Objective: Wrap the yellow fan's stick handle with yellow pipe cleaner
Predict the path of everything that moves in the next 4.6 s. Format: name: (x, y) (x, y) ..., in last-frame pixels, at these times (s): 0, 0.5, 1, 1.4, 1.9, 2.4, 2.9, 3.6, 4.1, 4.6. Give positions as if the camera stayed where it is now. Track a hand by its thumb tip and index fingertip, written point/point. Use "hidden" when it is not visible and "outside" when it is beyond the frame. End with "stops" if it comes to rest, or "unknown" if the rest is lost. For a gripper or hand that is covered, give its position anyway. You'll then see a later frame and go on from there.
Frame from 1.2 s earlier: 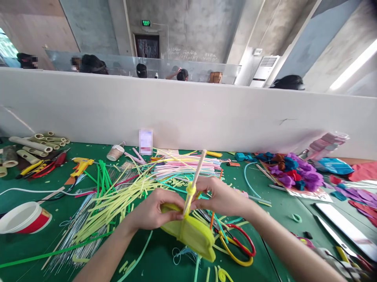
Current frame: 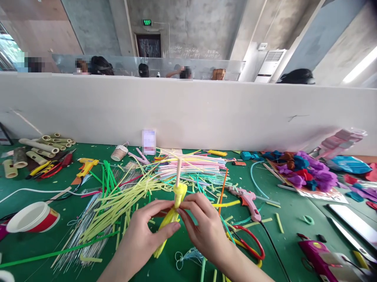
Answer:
yellow fan with stick handle: (173, 213) (178, 205) (181, 195) (166, 206) (168, 197) (182, 191) (179, 179) (181, 190) (178, 199) (181, 200)
yellow pipe cleaner: (223, 204) (237, 191) hidden hidden hidden hidden hidden hidden hidden (204, 185)
left hand: (176, 219)/(177, 207) (179, 203)/(174, 187) (178, 179)/(173, 183) (182, 180)/(188, 199) (196, 203)/(205, 221) unknown
right hand: (182, 210)/(177, 209) (182, 201)/(182, 201) (181, 182)/(183, 185) (178, 187)/(178, 186) (184, 181)/(184, 182) (201, 168)/(204, 171) (200, 167)/(199, 169) (199, 174)/(201, 173) (194, 189)/(196, 186) (190, 187)/(186, 185)

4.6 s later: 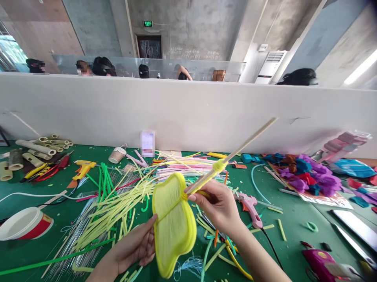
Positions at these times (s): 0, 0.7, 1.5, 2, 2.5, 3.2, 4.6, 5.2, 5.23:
yellow fan with stick handle: (178, 208) (178, 219) (178, 229) (178, 196) (178, 207) (174, 214) (173, 261) (159, 252) (160, 253)
yellow pipe cleaner: (201, 193) hidden hidden hidden hidden hidden (111, 271) (175, 206) (175, 207)
left hand: (156, 214)/(160, 235) (174, 210)/(177, 206) (177, 201)/(178, 194) (182, 210)/(177, 191) (183, 193)/(183, 184) (179, 203)/(179, 202) (174, 241)/(178, 227) (155, 237)/(155, 241) (156, 238)/(155, 242)
right hand: (187, 195)/(183, 193) (183, 205)/(185, 205) (180, 208)/(182, 204) (181, 190)/(181, 193) (189, 188)/(186, 191) (189, 211)/(176, 203) (151, 259)/(161, 257) (168, 208)/(170, 217) (168, 208)/(169, 217)

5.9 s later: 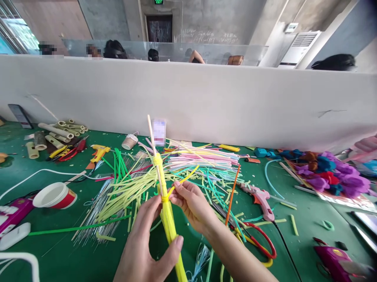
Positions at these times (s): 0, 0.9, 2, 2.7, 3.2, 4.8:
yellow fan with stick handle: (167, 215) (174, 201) (172, 220) (172, 206) (172, 204) (163, 215)
yellow pipe cleaner: (181, 183) (203, 168) (194, 189) (197, 177) (197, 181) (199, 181)
left hand: (171, 229)/(160, 197) (173, 195)/(173, 194) (165, 206)/(162, 205) (170, 192)/(175, 189) (196, 232)/(169, 199) (175, 205)/(182, 233)
right hand: (174, 180)/(173, 189) (185, 174)/(185, 180) (182, 190)/(182, 198) (183, 182)/(178, 185) (185, 183)/(184, 188) (178, 182)/(179, 188)

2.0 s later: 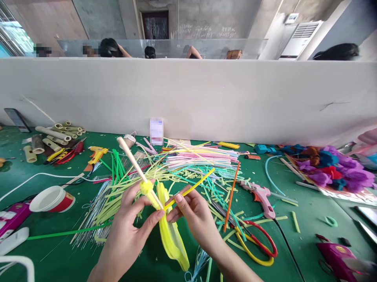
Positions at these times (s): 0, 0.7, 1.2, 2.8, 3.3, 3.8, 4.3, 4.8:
yellow fan with stick handle: (167, 222) (167, 209) (168, 206) (158, 217) (158, 210) (185, 193) (189, 181) (183, 195)
yellow pipe cleaner: (190, 190) (193, 177) (193, 181) (193, 182) (192, 178) (234, 175) (236, 171) (222, 166)
left hand: (160, 208)/(158, 207) (165, 194)/(171, 190) (193, 233)/(165, 200) (173, 205)/(179, 234) unknown
right hand: (177, 192)/(177, 199) (178, 183)/(174, 186) (180, 184)/(180, 189) (171, 184)/(173, 189) (177, 180)/(178, 185) (207, 164)/(211, 172) (209, 162)/(213, 165) (205, 168)/(209, 172)

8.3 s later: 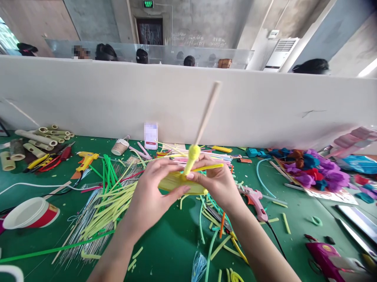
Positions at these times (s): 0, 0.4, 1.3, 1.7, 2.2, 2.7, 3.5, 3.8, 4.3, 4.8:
yellow fan with stick handle: (185, 179) (190, 194) (177, 188) (176, 179) (180, 200) (177, 209) (180, 178) (176, 183) (175, 204) (184, 182)
yellow pipe cleaner: (204, 168) (199, 169) (181, 185) (189, 162) (187, 162) (186, 167) (189, 161) (186, 163) (182, 178) (192, 167)
left hand: (185, 183)/(181, 167) (186, 180)/(186, 174) (179, 187)/(185, 173) (178, 174)/(178, 169) (175, 174)/(181, 172) (183, 179)/(188, 180) (180, 171)/(179, 168) (176, 170)/(178, 165) (183, 180)/(186, 182) (156, 165)/(161, 160)
right hand: (186, 174)/(188, 170) (185, 174)/(186, 176) (182, 182)/(177, 180) (177, 169)/(173, 168) (179, 169)/(178, 165) (182, 174)/(179, 181) (182, 164)/(181, 168) (184, 163)/(181, 173) (182, 177)/(176, 177) (183, 172)/(182, 175)

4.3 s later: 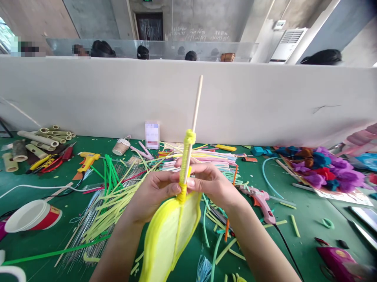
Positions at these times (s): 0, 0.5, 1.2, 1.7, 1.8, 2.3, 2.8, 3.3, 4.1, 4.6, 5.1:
yellow fan with stick handle: (178, 213) (188, 187) (177, 211) (176, 213) (175, 197) (177, 202) (175, 224) (179, 188) (183, 160) (187, 154) (179, 149)
yellow pipe cleaner: (186, 183) (196, 171) (182, 180) (178, 195) (176, 191) (176, 180) (179, 204) (184, 169) (180, 186) (178, 179) (177, 173)
left hand: (187, 186)/(189, 187) (156, 169)/(162, 163) (185, 187)/(188, 186) (175, 187)/(177, 188) (152, 168)/(160, 169) (179, 178)/(181, 177) (187, 192)/(189, 199) (142, 164)/(153, 162) (181, 175)/(183, 161) (172, 168)/(174, 156) (178, 165)/(179, 152)
right hand: (186, 183)/(179, 183) (186, 177)/(185, 180) (185, 175)/(184, 175) (177, 190)/(175, 189) (176, 184)/(176, 185) (179, 174)/(176, 176) (180, 196)/(177, 186) (187, 165)/(191, 163) (199, 192)/(188, 189) (172, 185)/(168, 182) (173, 181)/(174, 180)

